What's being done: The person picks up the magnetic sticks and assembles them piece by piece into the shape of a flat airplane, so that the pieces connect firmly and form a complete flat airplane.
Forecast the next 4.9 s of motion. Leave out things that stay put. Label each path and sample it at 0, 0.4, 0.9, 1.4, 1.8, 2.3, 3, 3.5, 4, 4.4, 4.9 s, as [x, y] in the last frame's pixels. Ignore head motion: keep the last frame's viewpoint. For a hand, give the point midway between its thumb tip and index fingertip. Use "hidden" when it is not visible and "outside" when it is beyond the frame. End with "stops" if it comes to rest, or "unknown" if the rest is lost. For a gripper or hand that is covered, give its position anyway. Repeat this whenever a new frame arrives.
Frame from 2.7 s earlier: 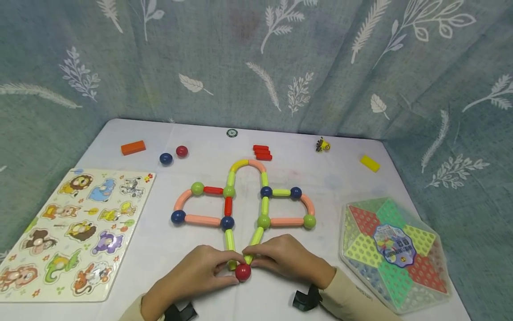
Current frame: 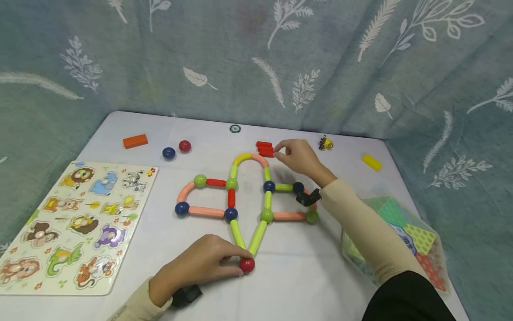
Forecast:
short red magnetic stick: [266, 154] [266, 153] [274, 163] [270, 252] [262, 273] [255, 278] stops
left hand: [239, 266] [238, 266] [238, 265] [240, 261] [239, 260] [239, 260] [238, 259] [227, 214] [251, 155] [256, 147] [255, 149]
right hand: [265, 155] [261, 156] [268, 168] [266, 255] [258, 279] [249, 288] [249, 261] [238, 260] stops

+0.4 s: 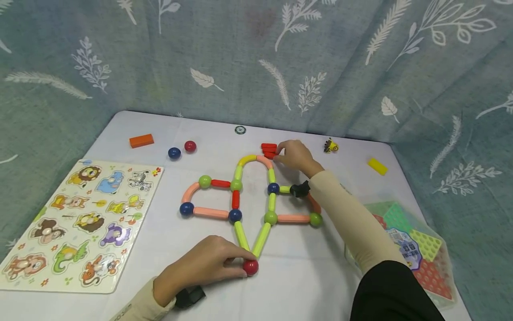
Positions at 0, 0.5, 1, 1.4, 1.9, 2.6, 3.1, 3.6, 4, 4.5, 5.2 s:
short red magnetic stick: [271, 155] [279, 165] [275, 254] [267, 275] [260, 280] stops
short red magnetic stick: [269, 151] [269, 151] [269, 151] [269, 151] [269, 151] [269, 151] [269, 151] [269, 151] [273, 150] [272, 149] [230, 200]
left hand: [242, 267] [242, 267] [244, 262] [244, 262] [244, 262] [243, 261] [233, 215] [256, 156] [261, 148] [260, 150] [220, 203]
right hand: [266, 158] [273, 170] [270, 257] [262, 281] [253, 290] [253, 263] [242, 261] stops

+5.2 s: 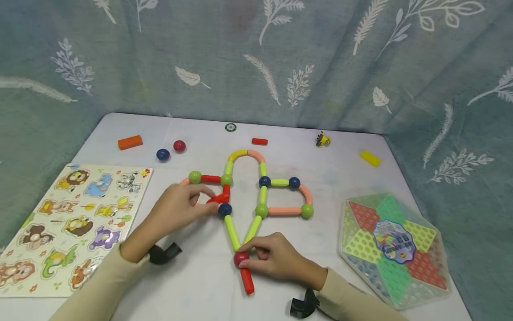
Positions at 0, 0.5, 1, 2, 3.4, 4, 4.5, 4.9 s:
blue magnetic ball: [163, 155] [163, 155] [163, 155] [163, 155] [166, 172] [210, 289] [219, 294] [219, 294]
short red magnetic stick: [218, 199] [222, 277] [229, 277] [231, 273] stops
left hand: [209, 202] [211, 280] [221, 282] [198, 242] [163, 173] [203, 288] [212, 295] [212, 295]

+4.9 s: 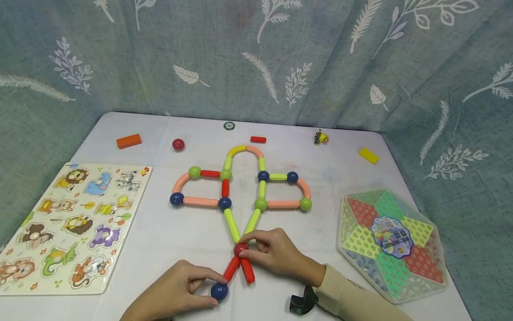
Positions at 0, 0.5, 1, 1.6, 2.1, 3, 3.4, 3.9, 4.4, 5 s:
red magnetic ball: [178, 144] [178, 144] [178, 144] [180, 145] [198, 154] [260, 299] [257, 290] [251, 294] [251, 292] [250, 284]
left hand: [213, 291] [170, 206] [163, 141] [172, 148] [193, 157] [252, 302] [244, 292] [242, 297] [244, 294] [244, 288]

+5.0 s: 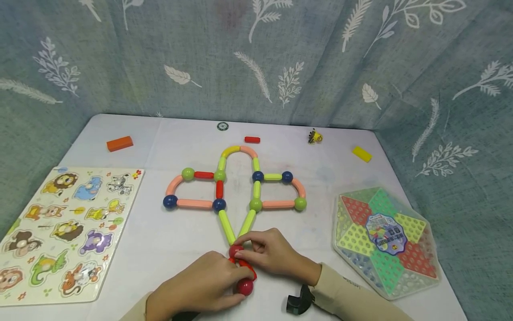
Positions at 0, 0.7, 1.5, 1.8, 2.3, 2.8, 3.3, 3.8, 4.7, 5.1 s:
red magnetic ball: [245, 286] [261, 286] [263, 287] [259, 290] [258, 291] [257, 290] stops
blue magnetic ball: hidden hidden hidden hidden hidden hidden [214, 293] [215, 291] [218, 290] [225, 284]
short red magnetic stick: [252, 140] [252, 140] [252, 140] [252, 140] [252, 140] [252, 140] [252, 140] [252, 140] [257, 140] [251, 195]
left hand: [239, 290] [251, 288] [254, 293] [251, 294] [250, 296] [227, 289] [204, 295] [207, 292] [209, 292] [216, 285]
right hand: [227, 251] [234, 247] [235, 263] [235, 263] [234, 263] [234, 263] [252, 285] [250, 223] [249, 144] [245, 199]

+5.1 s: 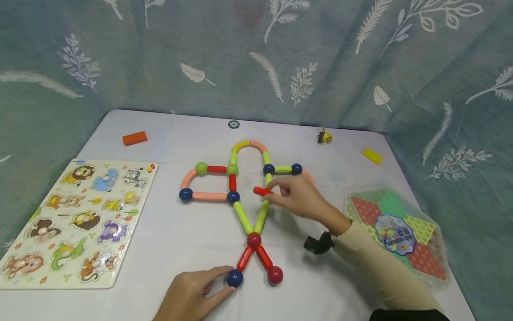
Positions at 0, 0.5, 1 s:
short red magnetic stick: [262, 192] [255, 279] [256, 277]
right hand: [256, 195] [249, 278] [249, 278]

